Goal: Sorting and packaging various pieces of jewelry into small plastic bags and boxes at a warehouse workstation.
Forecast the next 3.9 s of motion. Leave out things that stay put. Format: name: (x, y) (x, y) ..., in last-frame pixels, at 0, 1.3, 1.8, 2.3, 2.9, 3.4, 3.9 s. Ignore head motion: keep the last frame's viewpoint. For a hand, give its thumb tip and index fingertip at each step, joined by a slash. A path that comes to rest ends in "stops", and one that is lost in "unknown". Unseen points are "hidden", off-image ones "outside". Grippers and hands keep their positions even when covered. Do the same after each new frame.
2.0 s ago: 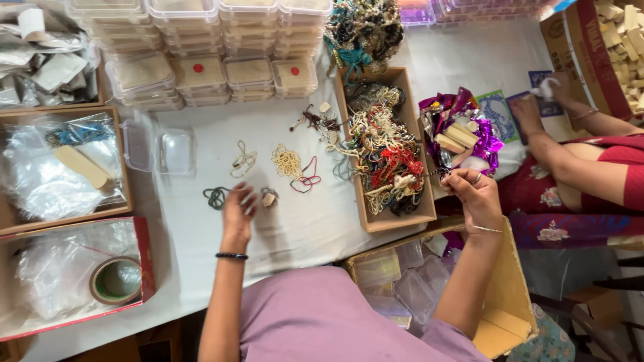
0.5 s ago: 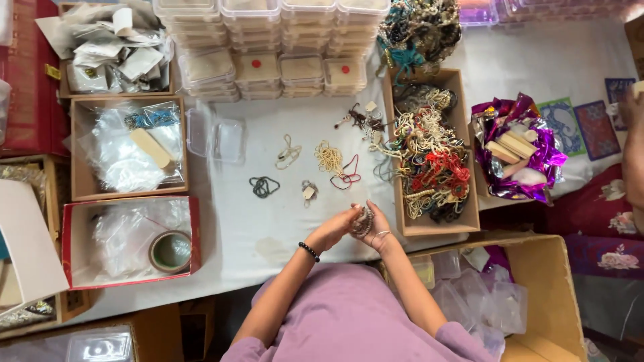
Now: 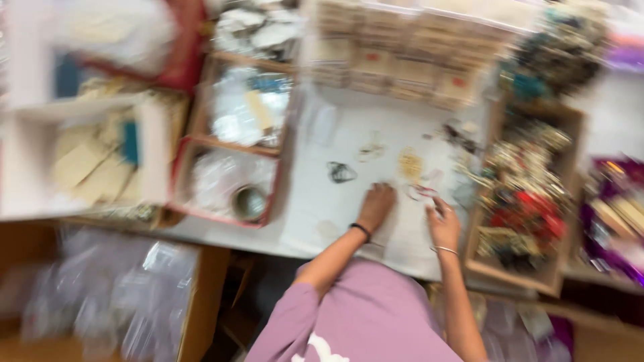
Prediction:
black and white bead necklace: (438, 209) (436, 231) stops
small clear zip bag: hidden hidden (202, 183) (313, 204) (341, 217) (359, 209) (364, 208)
left hand: (387, 197)/(388, 190) (207, 192)/(179, 194) (205, 181)/(206, 180) (319, 204)/(306, 195) (340, 212)/(338, 211) (356, 213)/(355, 213) (362, 213)/(360, 211)
right hand: (428, 206)/(435, 196) (367, 236)/(357, 226) (408, 207)/(399, 199) (396, 186)/(380, 185) (343, 211)/(345, 215) (361, 208)/(360, 210) (364, 210)/(367, 209)

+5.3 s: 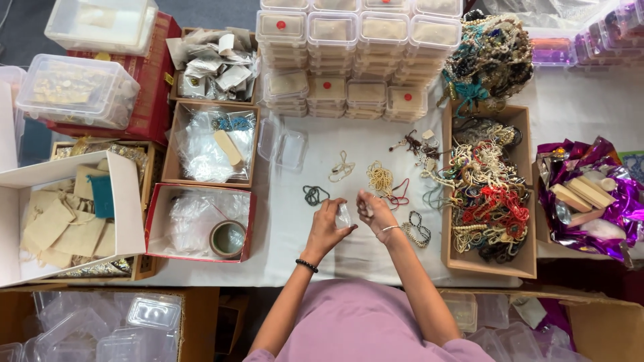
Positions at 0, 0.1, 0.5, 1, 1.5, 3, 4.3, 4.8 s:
grey bead strand with a cream tag: (365, 208) (367, 205) (354, 208) (345, 208) (343, 209) (347, 210) (330, 216) (273, 225)
small clear zip bag: (343, 215) (344, 214) (344, 212) (343, 209) (342, 209) (346, 205) (330, 215) (274, 224)
left hand: (355, 227)/(344, 202) (357, 224)/(346, 203) (356, 217)/(345, 201) (357, 215)/(342, 195) (352, 214)/(342, 198) (338, 202)/(342, 204) (325, 213)/(323, 207) (273, 220)/(265, 213)
right hand: (364, 193)/(364, 203) (374, 186)/(360, 187) (359, 192)/(354, 178) (356, 196)/(347, 182) (355, 207)/(354, 195) (356, 209)/(358, 200) (343, 211)/(344, 207) (316, 187)/(312, 180)

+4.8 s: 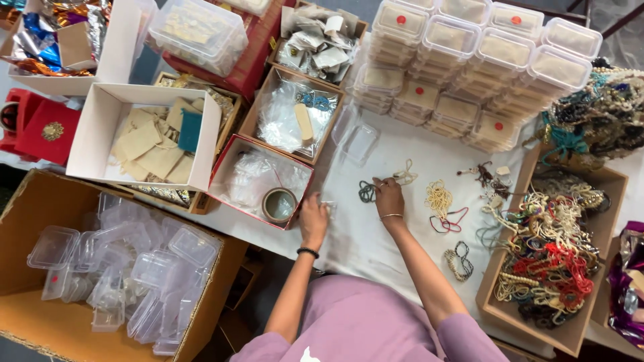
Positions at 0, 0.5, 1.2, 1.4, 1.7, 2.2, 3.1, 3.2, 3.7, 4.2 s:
dark green bead necklace: (367, 191) (371, 195) (376, 202) (380, 204) (383, 196) (405, 199) (420, 217) (414, 217) (418, 219) (413, 202)
left hand: (325, 204)/(319, 195) (361, 190)/(366, 178) (370, 198)/(373, 191) (381, 201)/(384, 190) (394, 190)/(400, 176) (383, 175)/(399, 181) (416, 218)/(410, 225) (413, 209)/(411, 216) (414, 203)/(421, 214) (406, 187)/(421, 199)
right hand: (376, 188)/(374, 179) (374, 202)/(378, 192) (382, 209)/(380, 197) (380, 208)/(383, 198) (390, 202)/(391, 191) (416, 197)/(416, 194) (431, 220)/(430, 214) (429, 221)/(430, 215) (425, 223)/(425, 215) (426, 215)/(426, 214)

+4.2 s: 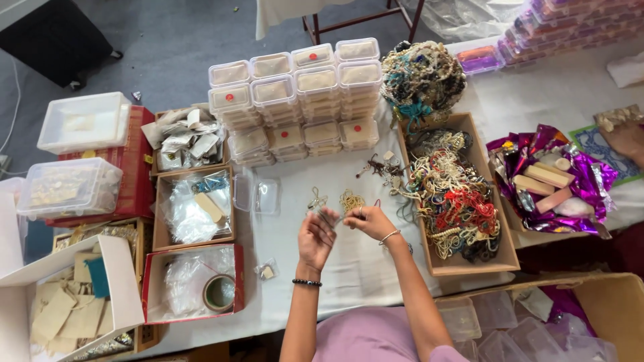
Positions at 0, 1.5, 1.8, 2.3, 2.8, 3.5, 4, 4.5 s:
dark green bead necklace: (330, 219) (324, 230) (291, 230) (284, 221) (295, 226) (300, 229) (286, 231) (308, 222)
small clear zip bag with a red line: hidden hidden hidden hidden hidden (175, 265) (266, 230) (305, 216)
left hand: (312, 211)/(327, 214) (329, 237)/(326, 231) (296, 233)/(290, 227) (136, 280)/(136, 278) (77, 297)/(68, 304) (202, 269)/(199, 265) (255, 236)/(257, 228) (302, 218)/(299, 218)
right hand: (346, 223)/(346, 222) (329, 235)/(316, 223) (299, 231)/(297, 223) (288, 218)/(284, 211) (292, 223)/(291, 218) (296, 230)/(293, 226) (274, 239)/(276, 237) (310, 228)/(313, 224)

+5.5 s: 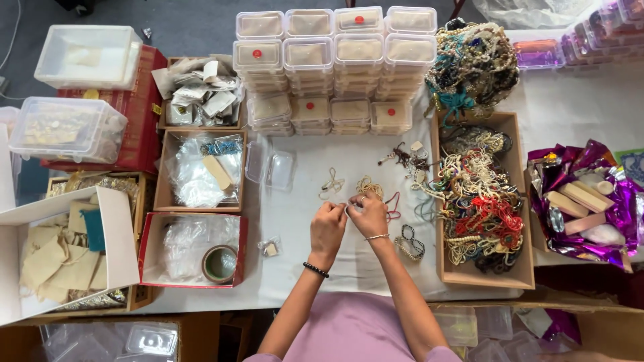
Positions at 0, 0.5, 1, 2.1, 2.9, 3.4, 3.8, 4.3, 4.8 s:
dark green bead necklace: (357, 205) hidden hidden (343, 213) (346, 211) (347, 210) (335, 215) (363, 196) (342, 213)
small clear zip bag with a red line: (347, 205) (347, 207) (343, 218) (342, 212) (345, 204) (346, 206) (332, 211) (360, 192) (339, 210)
left hand: (344, 211)/(344, 205) (343, 214)/(344, 201) (341, 239)/(347, 206) (353, 220)/(340, 198) (338, 201)/(343, 199) (340, 211)/(334, 199) (293, 214)/(287, 205) (52, 263)/(31, 267) (97, 243)/(94, 247)
right hand: (349, 205)/(351, 200) (345, 206)/(339, 206) (344, 217)/(344, 220) (356, 208)/(346, 197) (354, 201)/(357, 188) (355, 203)/(356, 195) (340, 212)/(343, 204) (371, 192)/(372, 187) (348, 205)/(344, 202)

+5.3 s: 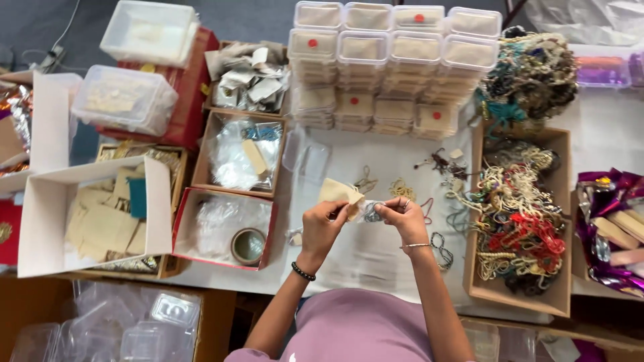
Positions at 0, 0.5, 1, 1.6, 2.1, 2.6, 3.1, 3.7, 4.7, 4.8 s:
grey bead strand with a cream tag: (296, 238) (296, 238) (296, 238) (296, 238) (296, 238) (296, 238) (291, 241) (383, 226) (346, 218) (342, 217)
small clear zip bag: (295, 237) (295, 237) (295, 237) (295, 237) (295, 237) (295, 237) (290, 240) (383, 224) (345, 216) (341, 215)
beige cloth pouch: (339, 195) (354, 203) (357, 199) (362, 192) (355, 189) (356, 234) stops
beige cloth pouch: hidden hidden hidden hidden hidden hidden (75, 236) (300, 201) (310, 202) (309, 201)
left hand: (349, 208)/(346, 201) (369, 213)/(368, 208) (365, 209)/(363, 204) (378, 204)/(376, 199) (365, 202)/(363, 196) (166, 205)/(165, 202) (98, 223)/(75, 239) (295, 227)/(307, 211) (322, 213)/(320, 212) (320, 213)/(319, 211)
right hand: (379, 207)/(384, 206) (388, 204)/(392, 206) (385, 204)/(389, 208) (386, 201)/(385, 200) (377, 196)/(379, 183) (365, 232)/(367, 209) (290, 238)/(289, 227) (388, 225)/(388, 220) (355, 214)/(355, 209) (349, 212)/(350, 208)

